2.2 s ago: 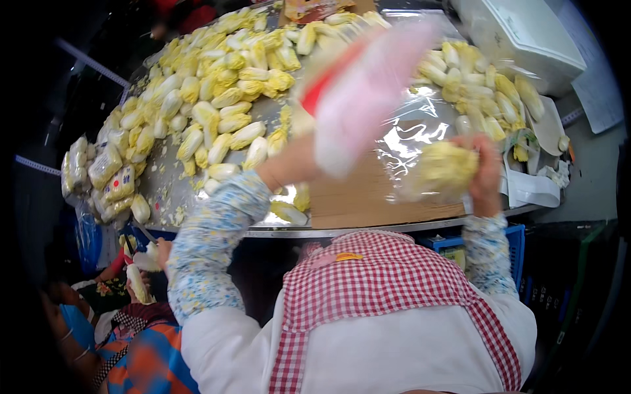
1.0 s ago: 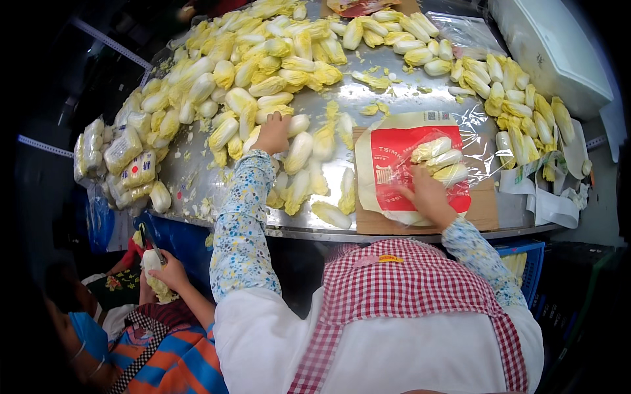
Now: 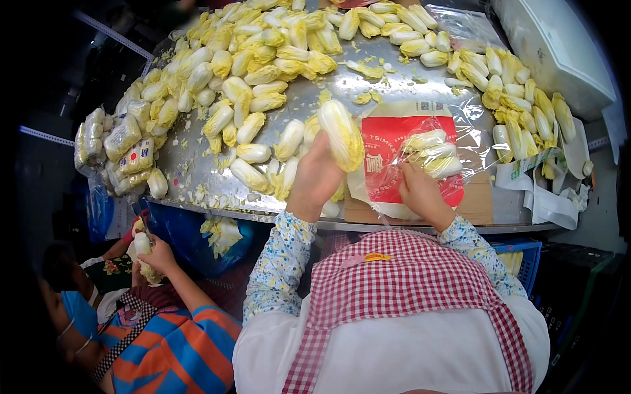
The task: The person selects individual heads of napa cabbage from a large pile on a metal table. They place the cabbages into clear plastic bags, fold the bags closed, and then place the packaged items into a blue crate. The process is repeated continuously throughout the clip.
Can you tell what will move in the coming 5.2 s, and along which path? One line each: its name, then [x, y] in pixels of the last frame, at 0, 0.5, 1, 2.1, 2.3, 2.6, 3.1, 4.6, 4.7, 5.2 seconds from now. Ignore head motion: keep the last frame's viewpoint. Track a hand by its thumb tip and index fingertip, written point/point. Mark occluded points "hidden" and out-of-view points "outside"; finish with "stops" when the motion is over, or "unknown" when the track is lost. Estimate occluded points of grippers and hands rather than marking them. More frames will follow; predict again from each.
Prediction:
napa cabbage head: [341, 135] [393, 179] [390, 182] [319, 177] [298, 181] [267, 190] [271, 220] [271, 184] [293, 185] [363, 190]
cabbage leaf: hidden hidden hidden hidden hidden [277, 174] [262, 46] hidden hidden hidden
left hand: [321, 131]/[341, 118] [385, 194]/[387, 163] [381, 195]/[377, 165] [326, 188]/[310, 156] [299, 188]/[287, 161] [270, 201]/[257, 174] [257, 225]/[265, 190] [260, 198]/[250, 180] [282, 196]/[279, 178] [365, 201]/[356, 183]
right hand: [402, 182]/[402, 166] [408, 166]/[406, 150] [406, 166]/[399, 163] [335, 177]/[335, 166] [313, 180]/[313, 172] [287, 187]/[284, 180] [262, 71]/[267, 65] [361, 128]/[361, 108] [385, 140]/[394, 133] [405, 182]/[413, 162]

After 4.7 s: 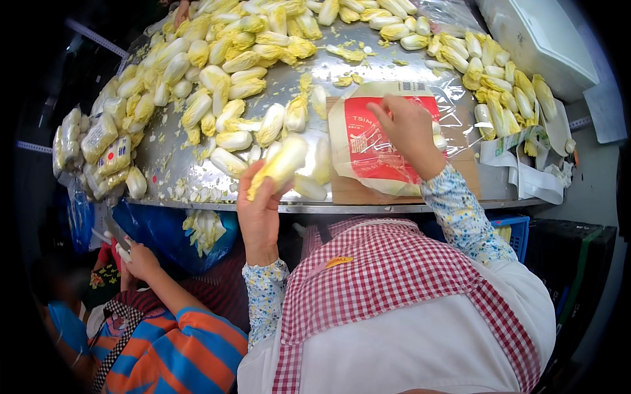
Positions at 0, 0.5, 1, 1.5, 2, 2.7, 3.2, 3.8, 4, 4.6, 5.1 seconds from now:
clear plastic bag of cabbages: [434, 138] [418, 132] [423, 134] [423, 136] [417, 136] [404, 143] [405, 138] [402, 134] [401, 133] [405, 137] [402, 125]
napa cabbage head: [278, 166] [352, 169] [366, 152] [380, 149] [387, 153] [396, 157] [398, 147] [409, 139] [410, 138] [415, 136] [413, 118]
left hand: [268, 179]/[263, 161] [353, 180]/[343, 162] [376, 154]/[369, 140] [366, 157]/[365, 151] [376, 177]/[374, 153] [386, 172]/[387, 150] [383, 164]/[388, 145] [391, 161]/[395, 139] [404, 152]/[404, 148] [373, 122]/[364, 124] [358, 135]/[364, 133]
right hand: [371, 117]/[379, 111] [393, 159]/[400, 138] [376, 147]/[374, 141] [368, 157]/[369, 153] [374, 156]/[370, 149] [412, 126]/[417, 133] [433, 113]/[424, 105] [421, 120]/[425, 102] [416, 123]/[423, 102] [404, 171]/[393, 175] [447, 145]/[435, 141]

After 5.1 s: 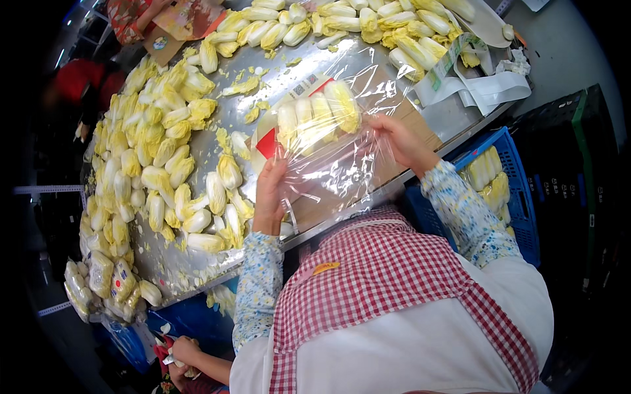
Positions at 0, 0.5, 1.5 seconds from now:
clear plastic bag of cabbages: [319, 126] [319, 143] [321, 142]
napa cabbage head: [322, 115] [322, 130] [322, 130]
left hand: [282, 163]/[289, 157] [309, 205]/[301, 199] [324, 208]/[333, 202]
right hand: [372, 117]/[360, 120] [360, 171]/[358, 158] [386, 234]/[388, 231]

